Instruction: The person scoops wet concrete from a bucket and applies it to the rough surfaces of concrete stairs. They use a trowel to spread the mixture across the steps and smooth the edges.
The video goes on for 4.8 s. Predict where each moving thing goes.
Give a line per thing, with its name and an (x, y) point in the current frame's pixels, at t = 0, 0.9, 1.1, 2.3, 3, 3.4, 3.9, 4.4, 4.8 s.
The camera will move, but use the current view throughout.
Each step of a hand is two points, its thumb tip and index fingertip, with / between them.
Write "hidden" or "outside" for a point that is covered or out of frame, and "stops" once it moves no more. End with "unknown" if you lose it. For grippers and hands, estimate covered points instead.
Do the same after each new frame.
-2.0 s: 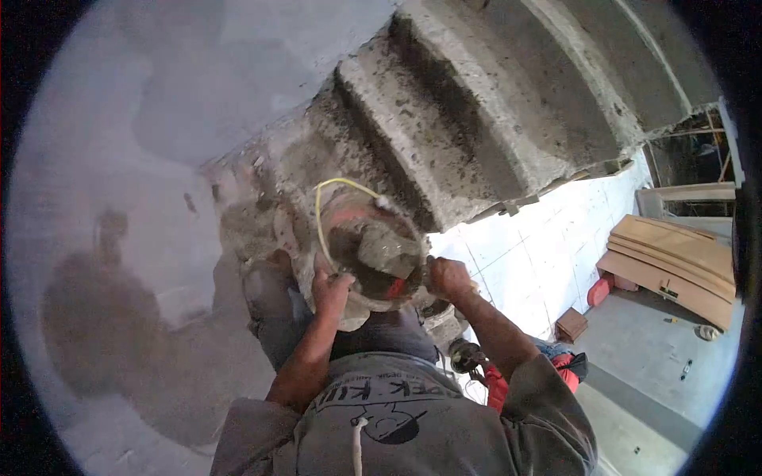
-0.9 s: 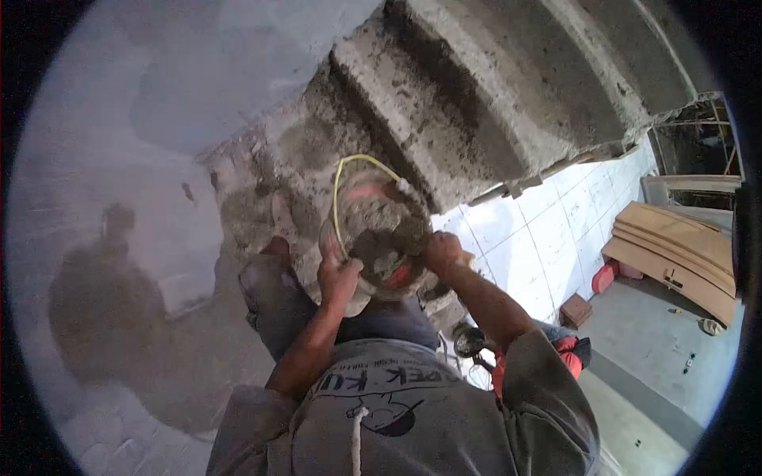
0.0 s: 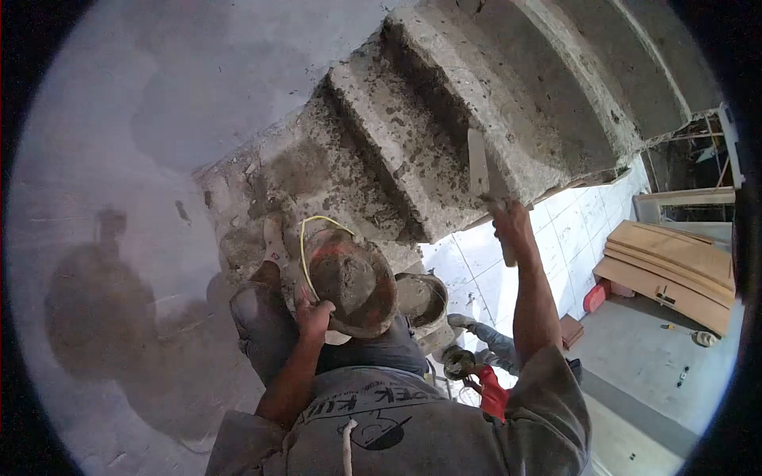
orange mortar bucket with yellow handle: (349, 286) (363, 271) (353, 276) (365, 280) (355, 286) (368, 252) (328, 235) (346, 243) (343, 262)
steel trowel with wooden handle: (479, 169) (387, 268) (389, 259) (391, 275) (509, 201) (438, 208) (399, 106) (443, 159) (456, 183)
left hand: (327, 310)/(308, 289) (338, 294)/(326, 278) (330, 303)/(310, 281) (340, 303)/(324, 279) (334, 306)/(315, 281) (343, 273)/(336, 268) (313, 257)/(305, 248) (319, 260)/(315, 261) (315, 282)/(310, 278)
right hand: (490, 207)/(493, 211) (422, 289)/(428, 280) (424, 280)/(429, 274) (430, 296)/(434, 290) (522, 240)/(521, 247) (449, 235)/(453, 239) (394, 130)/(399, 130) (431, 181)/(434, 189) (458, 205)/(465, 206)

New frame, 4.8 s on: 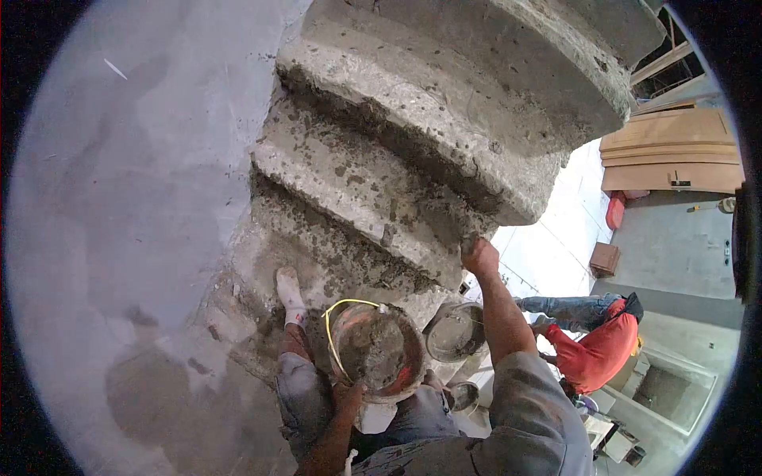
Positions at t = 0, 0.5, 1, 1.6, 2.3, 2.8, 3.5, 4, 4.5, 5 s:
orange mortar bucket with yellow handle: (375, 351) (371, 356) (381, 345) (387, 351) (372, 352) (390, 347) (382, 347) (388, 342) (382, 347) (392, 340)
steel trowel with wooden handle: (452, 223) (436, 239) (443, 272) (449, 268) (469, 222) (488, 223) (508, 233) (458, 291) (480, 229) (513, 215)
left hand: (359, 385)/(352, 380) (357, 390)/(349, 379) (371, 382)/(365, 376) (374, 384)/(366, 376) (361, 386)/(352, 385) (377, 383)/(368, 377) (372, 378)/(360, 373) (378, 378)/(362, 368) (372, 376)/(358, 370) (382, 371)/(364, 359)
right hand: (466, 247)/(473, 243) (467, 261)/(475, 256) (485, 295)/(482, 291) (481, 288)/(487, 284) (500, 246)/(507, 245) (524, 249)/(531, 248) (540, 268)/(538, 277) (491, 312)/(501, 308) (513, 244)/(523, 243) (552, 243)/(561, 241)

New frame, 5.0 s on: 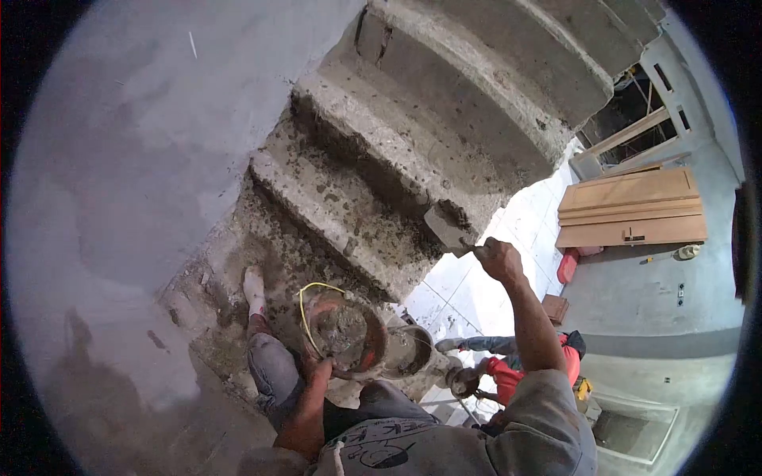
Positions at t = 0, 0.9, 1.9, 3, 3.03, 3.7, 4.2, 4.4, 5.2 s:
orange mortar bucket with yellow handle: (343, 334) (367, 290) (282, 174) (316, 185) (316, 185) (315, 195) (307, 234) (289, 224) (298, 182)
steel trowel with wooden handle: (450, 228) (420, 272) (383, 140) (338, 191) (342, 196) (342, 225) (318, 170) (313, 164) (349, 176)
left hand: (332, 360)/(316, 349) (349, 313)/(344, 313) (273, 195)/(264, 204) (292, 201)/(269, 183) (291, 202)/(269, 185) (300, 217)/(289, 222) (284, 268)/(284, 271) (273, 258)/(271, 260) (287, 212)/(272, 227)
right hand: (479, 251)/(487, 251) (453, 313)/(459, 303) (457, 187)/(465, 172) (367, 195)/(373, 195) (374, 199)/(378, 197) (383, 228)/(382, 221) (362, 180)/(366, 175) (365, 158)/(358, 157) (387, 180)/(393, 182)

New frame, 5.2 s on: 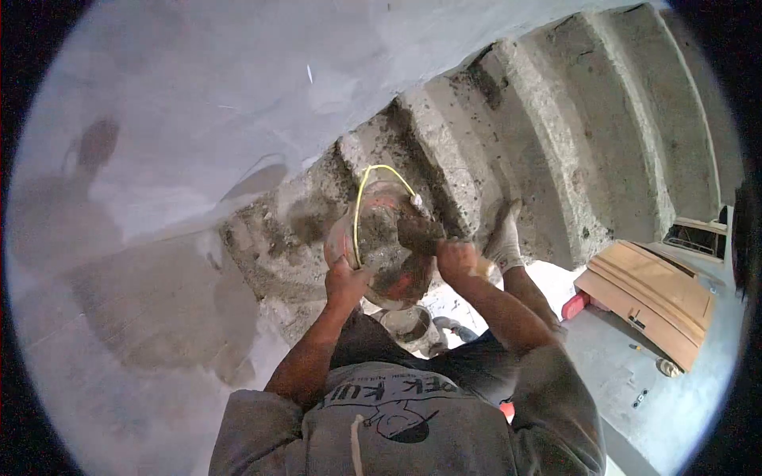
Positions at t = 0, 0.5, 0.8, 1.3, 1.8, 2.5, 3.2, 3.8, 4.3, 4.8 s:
orange mortar bucket with yellow handle: (383, 244) (361, 248) (341, 259) (349, 265) (386, 244) (343, 258) (364, 252) (368, 272) (332, 266) (353, 260)
steel trowel with wooden handle: (419, 234) (398, 253) (373, 228) (482, 226) (422, 227) (390, 230) (422, 240) (386, 288) (446, 231) (458, 242)
left hand: (372, 271)/(357, 266) (342, 276)/(326, 255) (318, 283)/(311, 272) (326, 290)/(316, 277) (365, 271)/(347, 241) (317, 285)/(301, 268) (340, 280)/(328, 258) (346, 287)/(336, 280) (303, 289)/(279, 273) (325, 288)/(308, 263)
right hand: (444, 252)/(447, 251) (435, 280)/(437, 269) (417, 250)/(422, 239) (488, 254)/(486, 260) (445, 255)/(449, 253) (432, 256)/(432, 246) (452, 274)/(458, 261) (426, 313)/(427, 302) (444, 235)/(448, 231) (475, 283)/(479, 272)

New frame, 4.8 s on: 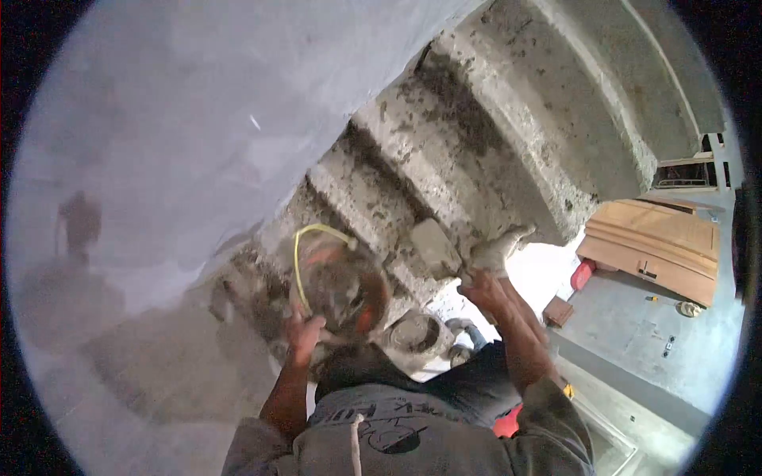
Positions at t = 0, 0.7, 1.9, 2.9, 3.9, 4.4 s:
orange mortar bucket with yellow handle: (341, 289) (363, 292) (356, 282) (374, 296) (374, 274) (362, 284)
steel trowel with wooden handle: (437, 249) (383, 304) (436, 249) (374, 319) (389, 276) (546, 174)
left hand: (320, 321)/(300, 301) (350, 308)/(337, 304) (337, 308)/(324, 295) (344, 312)/(330, 280) (349, 302)/(337, 289) (343, 312)/(319, 292)
right hand: (463, 285)/(466, 273) (423, 317)/(417, 306) (456, 291)/(463, 279) (415, 336)/(416, 331) (435, 304)/(436, 292) (559, 209)/(552, 205)

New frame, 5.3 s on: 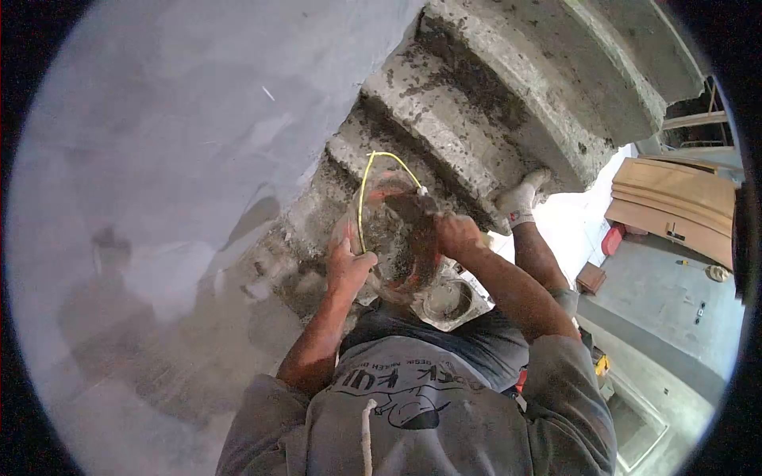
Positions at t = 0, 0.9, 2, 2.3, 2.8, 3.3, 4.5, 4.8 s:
orange mortar bucket with yellow handle: (391, 236) (380, 246) (383, 235) (393, 229) (416, 221) (403, 237) (389, 228) (395, 220)
steel trowel with wooden handle: (412, 212) (387, 253) (505, 163) (579, 135) (440, 201) (402, 244) (551, 159) (590, 149)
left hand: (372, 259)/(353, 233) (360, 266)/(350, 249) (363, 259)/(348, 248) (368, 250)/(347, 234) (390, 244)/(372, 222) (388, 260)/(375, 251) (363, 253)/(347, 232) (370, 244)/(353, 220)
right hand: (441, 236)/(443, 223) (408, 278)/(411, 269) (522, 194)/(524, 194) (605, 172)/(601, 173) (467, 235)/(471, 220) (405, 274)/(411, 259) (557, 196)/(557, 196) (610, 185)/(608, 193)

